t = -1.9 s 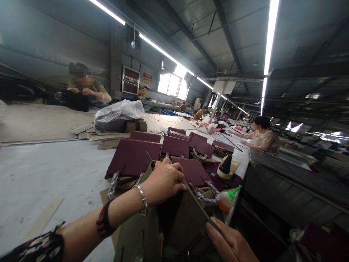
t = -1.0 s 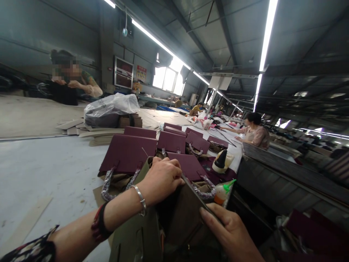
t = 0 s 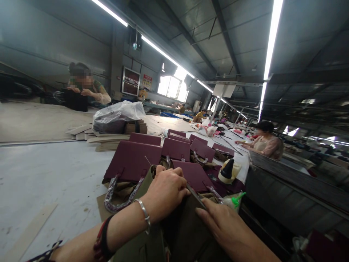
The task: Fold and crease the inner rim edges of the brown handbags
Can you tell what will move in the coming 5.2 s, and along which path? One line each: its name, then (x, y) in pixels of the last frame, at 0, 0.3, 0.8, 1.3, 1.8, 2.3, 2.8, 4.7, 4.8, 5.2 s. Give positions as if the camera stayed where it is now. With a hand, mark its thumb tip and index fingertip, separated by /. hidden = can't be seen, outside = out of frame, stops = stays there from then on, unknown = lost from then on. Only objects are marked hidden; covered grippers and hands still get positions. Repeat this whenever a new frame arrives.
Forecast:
olive brown handbag: (172, 226) (172, 226) (171, 225) (168, 225) (172, 260) outside outside (186, 207) (189, 222) outside
left hand: (188, 190)/(183, 196) (187, 189)/(181, 196) (185, 186)/(180, 193) (173, 204)/(179, 169) (165, 229)/(182, 218) (183, 213)/(183, 218) (185, 206)/(174, 213) unknown
right hand: (199, 208)/(198, 215) (196, 205)/(199, 217) (192, 200)/(194, 209) (196, 198)/(198, 214) (213, 245)/outside (213, 245)/outside (216, 252)/(198, 236) (197, 215)/(196, 220) (201, 217)/(199, 221) (205, 215)/(212, 236)

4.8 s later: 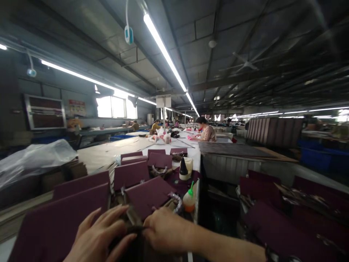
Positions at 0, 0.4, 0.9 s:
olive brown handbag: (136, 246) outside outside
right hand: (147, 231)/(149, 237) (148, 227)/(160, 241) (189, 232)/(187, 252)

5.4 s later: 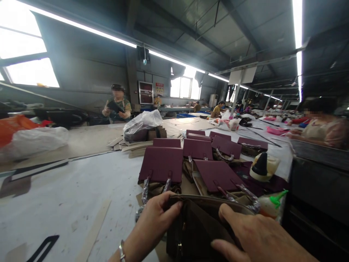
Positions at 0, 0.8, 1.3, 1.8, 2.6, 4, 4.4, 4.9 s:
olive brown handbag: (199, 231) (199, 235) (201, 231) (203, 226) (209, 230) (215, 237) (225, 245) (227, 244)
left hand: (181, 202)/(181, 207) (184, 206)/(187, 200) (189, 209)/(191, 200) (191, 200)/(194, 195) (194, 205)/(194, 201) (204, 194)/(193, 206) (203, 199)/(191, 212) (205, 202)/(194, 214)

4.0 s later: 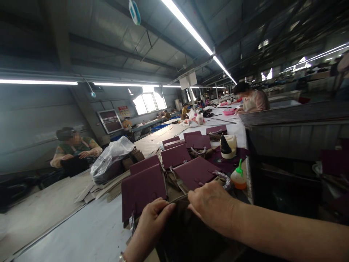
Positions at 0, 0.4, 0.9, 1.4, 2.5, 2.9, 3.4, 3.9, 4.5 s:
olive brown handbag: (191, 237) (198, 239) (199, 237) (202, 228) (200, 229) (203, 230) (206, 230) (211, 228) (215, 229)
left hand: (174, 202)/(169, 219) (173, 208)/(169, 226) (175, 209)/(172, 226) (177, 209)/(170, 228) (179, 214)/(182, 221) (191, 213)/(191, 223) (196, 208)/(198, 213) (202, 202)/(203, 209) (204, 203)/(205, 201)
right hand: (192, 204)/(195, 206) (211, 200)/(213, 205) (210, 193)/(212, 194) (209, 189)/(211, 191) (204, 188)/(205, 190) (206, 189)/(206, 190) (208, 191)/(208, 192) stops

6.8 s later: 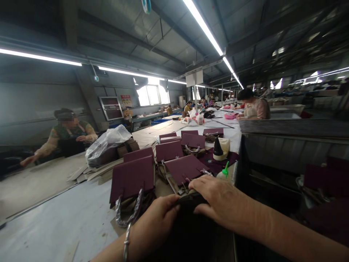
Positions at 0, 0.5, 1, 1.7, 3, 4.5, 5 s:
olive brown handbag: (196, 234) (189, 234) (190, 229) (197, 228) (202, 220) (204, 214) (208, 212)
left hand: (183, 206)/(192, 207) (182, 204)/(191, 205) (186, 204)/(188, 215) (188, 196)/(189, 209) (189, 197)/(197, 201) (198, 196)/(194, 204) (196, 186)/(194, 195)
right hand: (198, 209)/(191, 192) (191, 198)/(189, 197) (192, 194)/(189, 195) (211, 196)/(207, 197) (211, 193)/(210, 193) (206, 192)/(205, 194) (219, 196)/(222, 200)

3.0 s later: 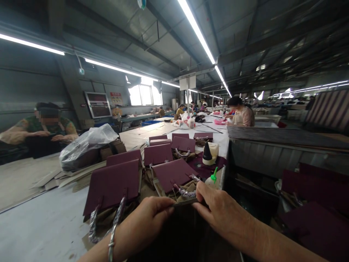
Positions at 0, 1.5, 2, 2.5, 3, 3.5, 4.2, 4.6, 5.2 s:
olive brown handbag: (188, 236) (191, 228) (195, 225) (197, 221) (195, 220) (186, 229) (187, 233) (187, 230) (186, 226)
left hand: (176, 209)/(184, 212) (185, 208)/(180, 217) (184, 196)/(181, 206) (184, 194)/(181, 203) (183, 193)/(178, 202) (181, 198)/(180, 206) (181, 200)/(180, 207) (182, 200)/(179, 207) (180, 200)/(177, 209)
right hand: (199, 203)/(198, 203) (194, 202)/(193, 205) (207, 206)/(210, 211) (206, 201)/(214, 211) (203, 197)/(208, 204) (202, 198)/(195, 200) (198, 197)/(194, 200) (196, 194)/(195, 200) (187, 193)/(189, 198)

